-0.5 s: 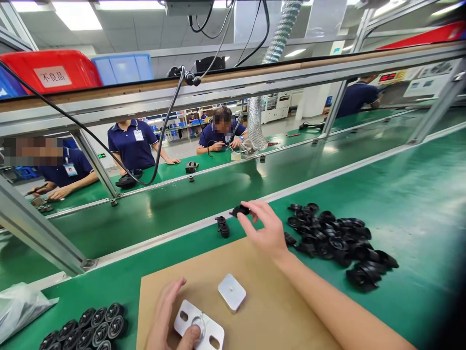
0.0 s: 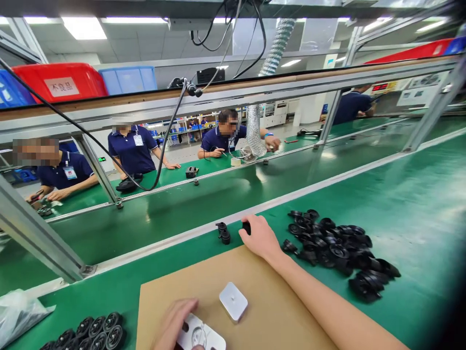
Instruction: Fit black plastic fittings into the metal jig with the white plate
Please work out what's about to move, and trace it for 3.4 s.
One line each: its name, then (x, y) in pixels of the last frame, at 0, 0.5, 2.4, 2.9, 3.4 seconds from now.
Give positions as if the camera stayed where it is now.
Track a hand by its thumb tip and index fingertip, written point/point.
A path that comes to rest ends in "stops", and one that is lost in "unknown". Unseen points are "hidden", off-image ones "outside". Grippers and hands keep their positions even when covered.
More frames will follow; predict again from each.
slotted metal jig: (192, 331) (187, 324) hidden (200, 316) (197, 319)
black plastic fitting: hidden hidden (203, 275) (212, 264) (201, 293)
right hand: (243, 227)/(240, 222) (222, 233)/(221, 230) (202, 283)/(198, 268) (213, 269)/(208, 253) (207, 302)/(195, 278)

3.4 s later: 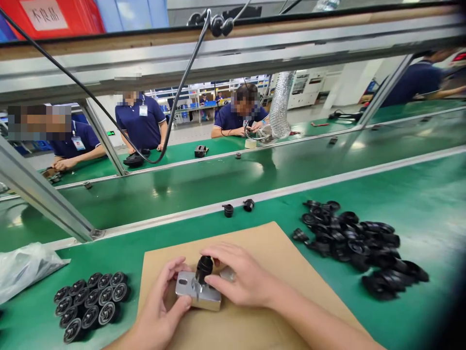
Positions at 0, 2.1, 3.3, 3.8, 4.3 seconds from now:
slotted metal jig: (199, 291) hidden (194, 301) (197, 300) (199, 301)
white square metal plate: (226, 275) (226, 275) (224, 266) (234, 262) (221, 266)
black plastic fitting: (228, 209) (167, 236) stops
black plastic fitting: (205, 268) (207, 284) (207, 290) stops
right hand: (210, 278)/(200, 255) (175, 242)/(167, 228) (234, 269)/(217, 274) (236, 276)/(230, 252) (225, 287)/(210, 256)

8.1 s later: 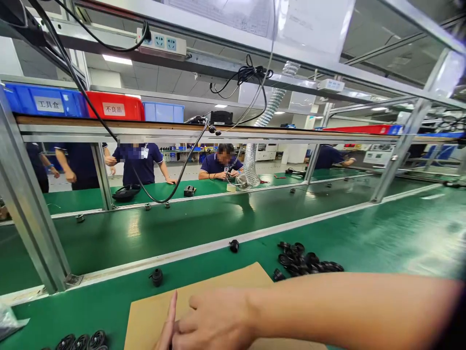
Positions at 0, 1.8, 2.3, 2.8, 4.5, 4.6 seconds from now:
left hand: (190, 340)/(179, 292) outside/(201, 314) outside/(205, 338) outside/(178, 301) outside/(189, 303) unknown

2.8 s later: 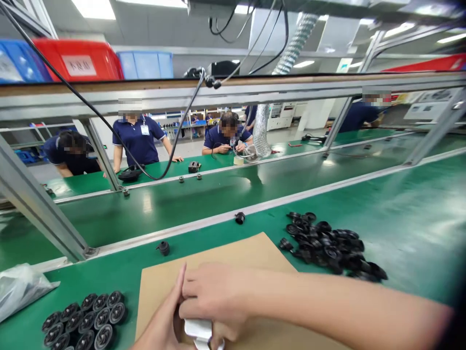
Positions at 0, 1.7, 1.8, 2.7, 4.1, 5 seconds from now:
slotted metal jig: (206, 343) (199, 333) (198, 333) (188, 330) (201, 315) (200, 308)
white square metal plate: (198, 328) (195, 328) (193, 325) hidden (226, 289) (226, 289)
black plastic fitting: (164, 249) (164, 249) (164, 249) (164, 249) (179, 247) (208, 269)
black plastic fitting: hidden hidden hidden (193, 290) hidden (224, 232)
left hand: outside/(186, 266) (210, 343)/(195, 268) unknown
right hand: (209, 345)/(192, 316) (198, 334)/(193, 314) (205, 345)/(190, 315) (194, 282)/(191, 271) (176, 235)/(185, 243) (215, 254)/(206, 260)

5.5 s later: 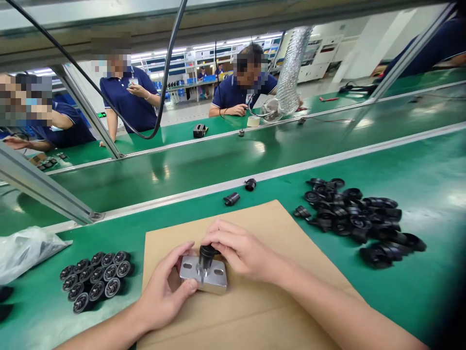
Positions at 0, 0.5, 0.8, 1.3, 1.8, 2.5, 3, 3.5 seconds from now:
slotted metal jig: (204, 274) (204, 279) (203, 280) (202, 277) (204, 273) (214, 292) stops
white square metal plate: hidden hidden hidden (231, 252) (232, 243) (204, 276) (207, 278) (210, 282)
black plastic fitting: (208, 255) (205, 265) (204, 263) (203, 267) (203, 267) hidden hidden hidden
left hand: (195, 280)/(193, 245) (196, 279)/(194, 244) (196, 277)/(194, 243) (196, 280)/(194, 244) (196, 280)/(197, 248) (195, 282)/(194, 243) (200, 292)/(191, 240) (200, 297)/(189, 239)
right hand: (217, 242)/(202, 247) (211, 257)/(194, 259) (208, 276)/(194, 259) (220, 257)/(211, 228) (241, 262)/(224, 220) (217, 294)/(196, 265) (227, 285)/(194, 273) (228, 295)/(197, 273)

